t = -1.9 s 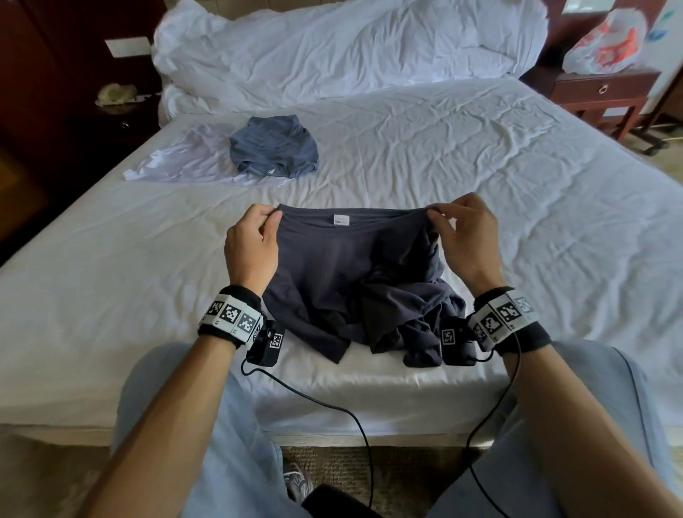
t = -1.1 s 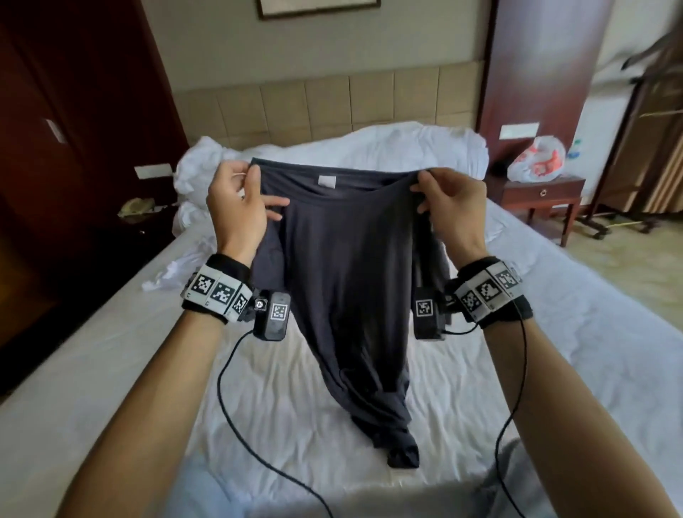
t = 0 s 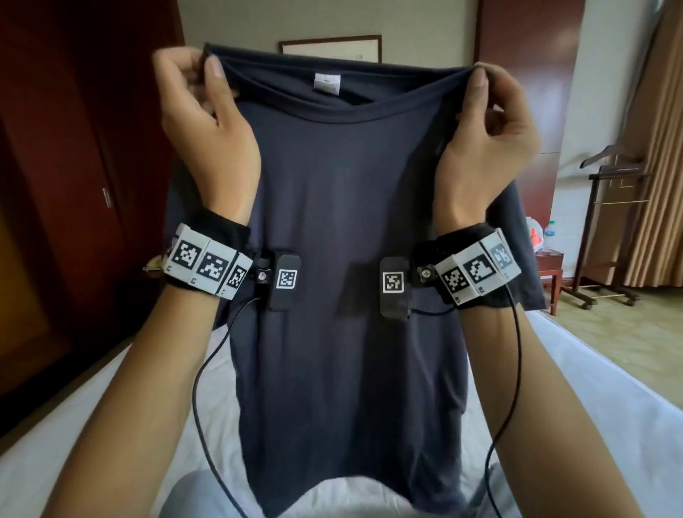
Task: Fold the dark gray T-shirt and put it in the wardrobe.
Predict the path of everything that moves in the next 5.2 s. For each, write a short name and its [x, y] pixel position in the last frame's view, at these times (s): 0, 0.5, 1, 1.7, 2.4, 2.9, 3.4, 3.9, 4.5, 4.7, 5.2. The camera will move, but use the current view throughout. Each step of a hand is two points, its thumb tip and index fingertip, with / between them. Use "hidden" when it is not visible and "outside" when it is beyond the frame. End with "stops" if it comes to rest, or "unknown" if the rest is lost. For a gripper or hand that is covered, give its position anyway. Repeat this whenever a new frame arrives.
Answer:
dark gray T-shirt: [344, 283] [353, 377] [361, 439] [372, 437] [378, 436] [367, 449] [372, 435] [376, 438] [372, 429] [371, 434] [366, 439]
left hand: [206, 70]/[211, 75] [290, 261]/[291, 263] [316, 346]/[316, 350] [402, 374]/[396, 364] [416, 385]/[400, 357] [292, 383]/[281, 381] [266, 360]/[262, 363] [273, 388]/[264, 391] [305, 348]/[305, 353] [297, 377]/[297, 379] [301, 403]/[289, 385]
right hand: [482, 85]/[474, 82] [405, 270]/[404, 268] [384, 349]/[383, 348] [441, 349]/[444, 354] [448, 365]/[458, 363] [341, 382]/[346, 364] [303, 390]/[315, 370] [301, 394]/[314, 370] [317, 388]/[320, 376] [338, 382]/[334, 373] [352, 398]/[359, 385]

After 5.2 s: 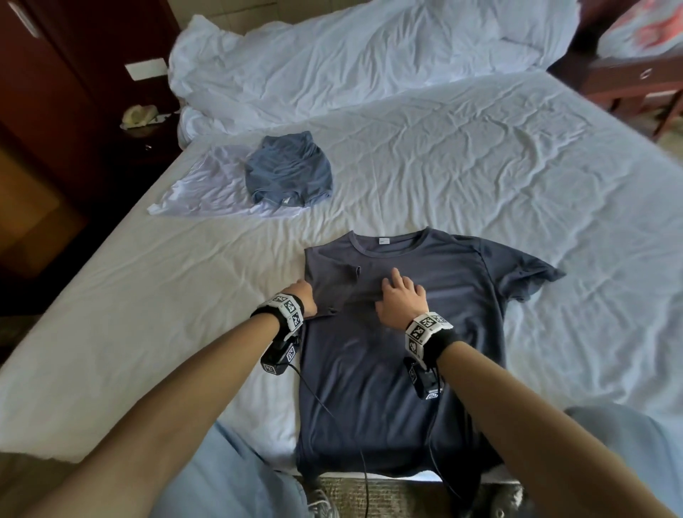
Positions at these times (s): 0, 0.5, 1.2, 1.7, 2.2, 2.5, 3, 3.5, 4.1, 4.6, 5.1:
dark gray T-shirt: [397, 347] [401, 363] [404, 345] [414, 343] [400, 347] [399, 352] [399, 350] [406, 339] [399, 338] [403, 347] [397, 359]
left hand: [312, 307]/[297, 283] [473, 303]/[460, 265] [500, 309]/[475, 247] [496, 308]/[475, 253] [438, 311]/[411, 258] [413, 317]/[395, 273] [471, 246]/[458, 239] [478, 231]/[469, 241] [457, 254]/[450, 254] [439, 230]/[426, 229] [340, 326]/[340, 326]
right hand: [379, 302]/[388, 283] [539, 284]/[560, 282] [545, 249]/[557, 251] [499, 256]/[505, 221] [459, 293]/[452, 263] [445, 310]/[443, 300] [449, 309]/[464, 277] [449, 309]/[465, 277] [448, 313]/[464, 276] [462, 290]/[474, 275] [486, 364]/[499, 377]

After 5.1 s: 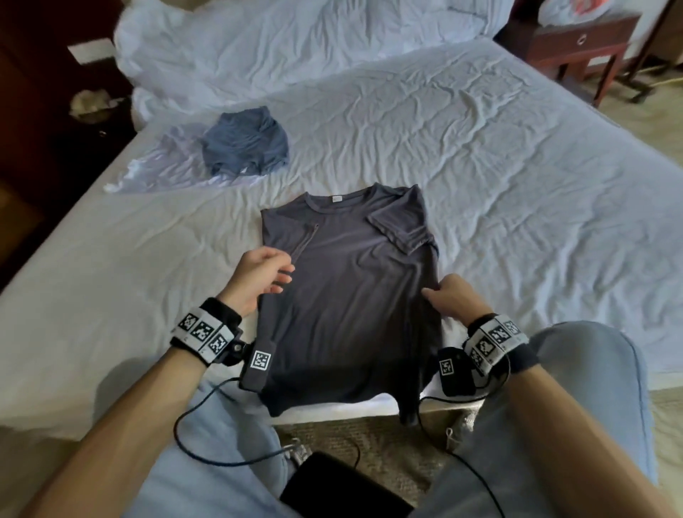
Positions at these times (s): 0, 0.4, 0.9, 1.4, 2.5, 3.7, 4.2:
dark gray T-shirt: [348, 296] [346, 306] [343, 311] [346, 311] [348, 315] [336, 322] [339, 304]
left hand: [287, 262]/[288, 263] [268, 316]/[263, 323] [249, 324]/[251, 328] [247, 329]/[249, 325] [273, 414]/[270, 398] [253, 349]/[276, 347] [243, 278]/[246, 283]
right hand: [425, 290]/[438, 302] [420, 303]/[429, 292] [435, 289]/[448, 301] [454, 301]/[463, 318] [463, 416]/[467, 397] [398, 323]/[392, 320] [442, 267]/[439, 267]

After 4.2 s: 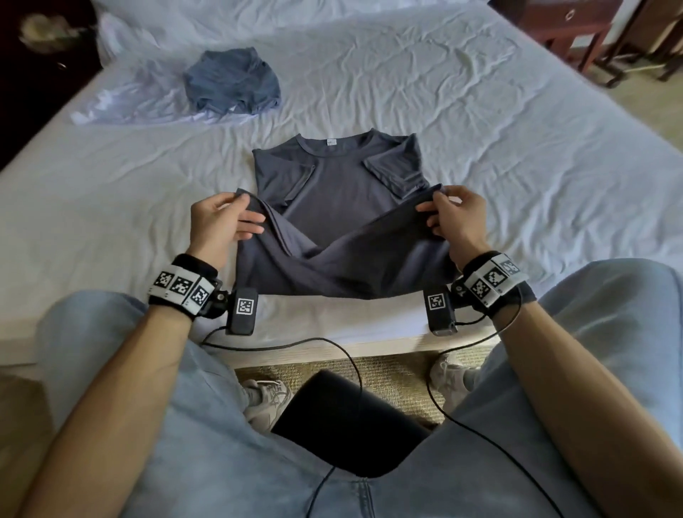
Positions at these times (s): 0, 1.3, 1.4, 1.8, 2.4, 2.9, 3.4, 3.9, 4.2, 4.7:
dark gray T-shirt: [341, 224] [348, 188] [348, 188] [348, 187] [348, 190] [354, 193] [344, 173] [359, 164] [350, 169] [383, 166]
left hand: [245, 192]/[248, 198] [247, 134]/[258, 142] [250, 134]/[259, 142] [256, 134]/[263, 137] [270, 143]/[268, 137] [364, 166]/[367, 165] [434, 217]/[428, 200] [442, 189]/[432, 190] [435, 175]/[423, 182] [477, 178]/[472, 183]
right hand: [442, 193]/[439, 192] [434, 121]/[429, 123] [431, 123]/[428, 122] [427, 124]/[426, 120] [409, 127]/[430, 114] [401, 161]/[408, 135] [438, 168]/[442, 141] [447, 115]/[430, 138] [429, 110]/[414, 136] [488, 109]/[464, 128]

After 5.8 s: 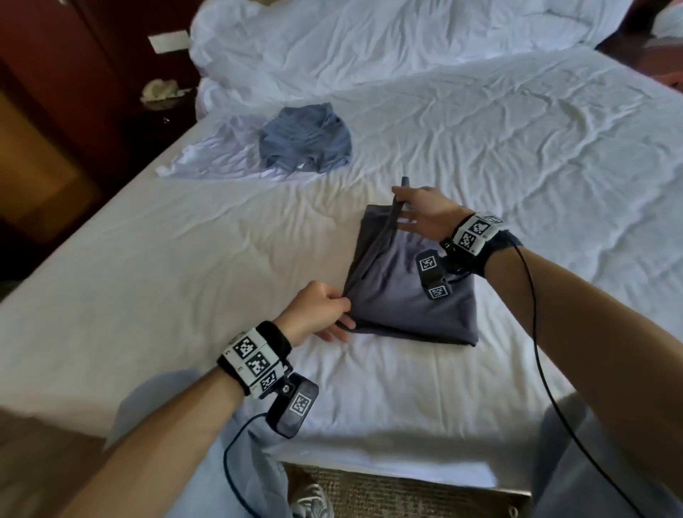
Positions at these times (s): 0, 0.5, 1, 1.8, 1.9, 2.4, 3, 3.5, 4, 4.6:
dark gray T-shirt: [411, 280] [410, 275] [408, 267] [413, 269] [413, 268] [416, 290] [412, 292] [410, 290] [410, 295] [392, 253]
left hand: [346, 304]/[350, 311] [345, 314]/[344, 335] [358, 310]/[334, 294] [354, 323]/[376, 311] [349, 315]/[366, 312] [358, 327]/[350, 338] [369, 258]/[358, 263] [374, 258]/[366, 248] [395, 291]/[389, 260] [388, 228]/[388, 205]
right hand: [388, 192]/[392, 201] [354, 224]/[362, 215] [408, 301]/[407, 260] [428, 349]/[435, 329] [427, 345]/[429, 323] [452, 334]/[443, 335] [464, 252]/[461, 249] [453, 254]/[455, 252] [430, 282]/[451, 272] [395, 214]/[398, 186]

